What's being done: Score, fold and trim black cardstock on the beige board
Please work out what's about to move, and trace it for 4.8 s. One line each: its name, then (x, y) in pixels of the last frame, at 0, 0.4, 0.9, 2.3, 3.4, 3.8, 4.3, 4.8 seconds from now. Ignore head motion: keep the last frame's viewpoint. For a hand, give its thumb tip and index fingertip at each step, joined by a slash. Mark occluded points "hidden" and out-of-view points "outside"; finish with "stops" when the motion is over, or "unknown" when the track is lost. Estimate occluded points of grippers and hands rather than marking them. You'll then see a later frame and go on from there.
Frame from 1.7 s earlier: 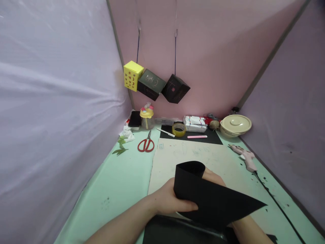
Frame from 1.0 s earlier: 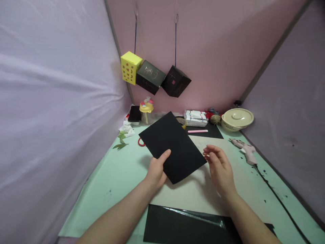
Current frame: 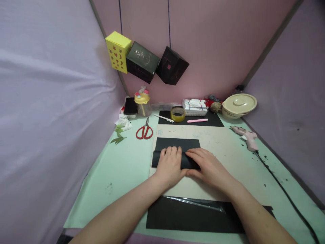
black cardstock sheet: (178, 154) (179, 155) (180, 155) (181, 133) (188, 151) (189, 160) stops
left hand: (189, 168)/(181, 148) (188, 171)/(184, 152) (191, 169)/(184, 150) (176, 148)/(175, 137) (174, 153)/(180, 145) (197, 172)/(186, 158) (200, 178)/(188, 155) (203, 184)/(189, 156)
right hand: (187, 172)/(183, 155) (192, 169)/(186, 154) (193, 170)/(189, 154) (223, 154)/(226, 130) (195, 169)/(190, 143) (203, 171)/(195, 158) (203, 179)/(196, 161) (200, 181)/(193, 161)

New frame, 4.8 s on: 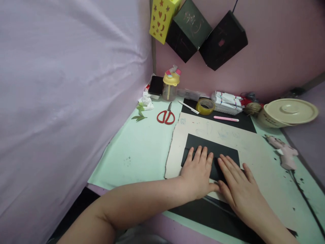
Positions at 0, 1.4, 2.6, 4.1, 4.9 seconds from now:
black cardstock sheet: (211, 157) (212, 158) (211, 157) (223, 127) (219, 159)
left hand: (225, 185)/(212, 153) (218, 192)/(205, 151) (235, 200)/(223, 154) (214, 144)/(215, 136) (200, 148)/(203, 143)
right hand: (221, 181)/(219, 160) (210, 178)/(214, 156) (222, 177)/(231, 160) (318, 200)/outside (247, 155)/(233, 146)

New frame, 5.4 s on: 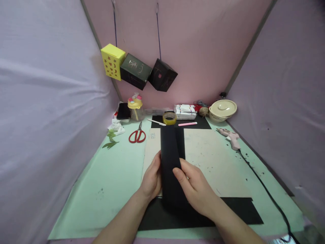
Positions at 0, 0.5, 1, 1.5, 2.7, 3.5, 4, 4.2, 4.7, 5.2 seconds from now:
black cardstock sheet: (174, 165) (163, 162) (169, 170) (184, 169) (193, 170) (193, 167) (183, 151) (183, 154) (177, 149) (177, 154)
left hand: (159, 157)/(167, 151) (160, 163)/(158, 151) (170, 174)/(168, 156) (181, 189)/(167, 156) unknown
right hand: (175, 169)/(165, 165) (162, 186)/(167, 155) (175, 182)/(177, 144) (182, 175)/(192, 150) (181, 186)/(185, 157) (187, 173)/(182, 155) (180, 158)/(183, 144) (180, 156)/(181, 148) (180, 158)/(189, 142) (179, 164)/(183, 149)

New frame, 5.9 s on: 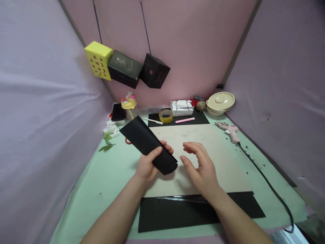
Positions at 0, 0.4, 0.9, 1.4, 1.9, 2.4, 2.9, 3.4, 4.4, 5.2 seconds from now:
black cardstock sheet: (149, 144) (151, 149) (154, 152) (168, 146) (168, 148) (170, 148) (166, 148) (168, 161) (175, 178) (181, 155)
left hand: (163, 148)/(166, 144) (154, 142)/(159, 142) (153, 141)/(160, 143) (175, 156)/(174, 152) (176, 161)/(173, 153) (177, 161)/(176, 155) (176, 159)/(175, 155) (181, 167)/(182, 168) (187, 189)/(190, 182) (177, 167)/(178, 144)
right hand: (184, 158)/(183, 147) (169, 167)/(168, 156) (174, 160)/(169, 158) (167, 165)/(176, 139) (162, 163)/(169, 139) (163, 163)/(170, 141) (165, 165)/(168, 139) (176, 150)/(177, 149) (185, 145)/(181, 140) (191, 137)/(196, 145)

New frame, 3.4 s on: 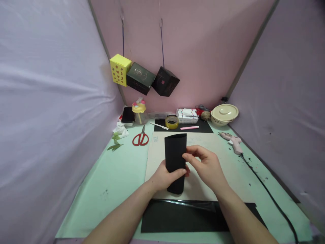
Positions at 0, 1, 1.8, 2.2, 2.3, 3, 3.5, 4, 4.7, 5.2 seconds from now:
black cardstock sheet: (176, 163) (181, 180) (186, 160) stops
left hand: (188, 170)/(188, 171) (193, 190)/(194, 185) (182, 171)/(184, 149) (183, 169)/(187, 157) stops
right hand: (184, 153)/(184, 152) (192, 150)/(188, 145) (196, 144)/(200, 151) (197, 146)/(199, 150) (197, 151)/(197, 147) (202, 166)/(192, 158) (195, 175)/(189, 157) (198, 186)/(196, 161) (195, 185)/(193, 161) (195, 185)/(193, 161)

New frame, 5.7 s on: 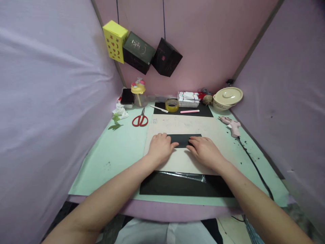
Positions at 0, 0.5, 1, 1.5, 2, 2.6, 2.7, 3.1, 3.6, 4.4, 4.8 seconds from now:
black cardstock sheet: (180, 141) (181, 142) (183, 141) (186, 120) (178, 124) (178, 125) (177, 125) (174, 123) (169, 121) (159, 120) (158, 121)
left hand: (177, 145)/(169, 142) (181, 148)/(173, 134) (181, 147)/(177, 136) (180, 133)/(183, 133) (183, 133)/(185, 134) (181, 134)/(185, 137) (181, 133)/(185, 136) (177, 129)/(183, 134) (174, 127)/(174, 125) (163, 122)/(167, 123) (162, 121)/(165, 122)
right hand: (188, 146)/(188, 142) (184, 147)/(185, 133) (194, 144)/(192, 139) (192, 123)/(203, 92) (181, 127)/(179, 103) (185, 116)/(186, 120) (185, 116)/(186, 120) (180, 119)/(182, 123) (178, 122)/(181, 128) (175, 130)/(179, 137) (176, 127)/(182, 135)

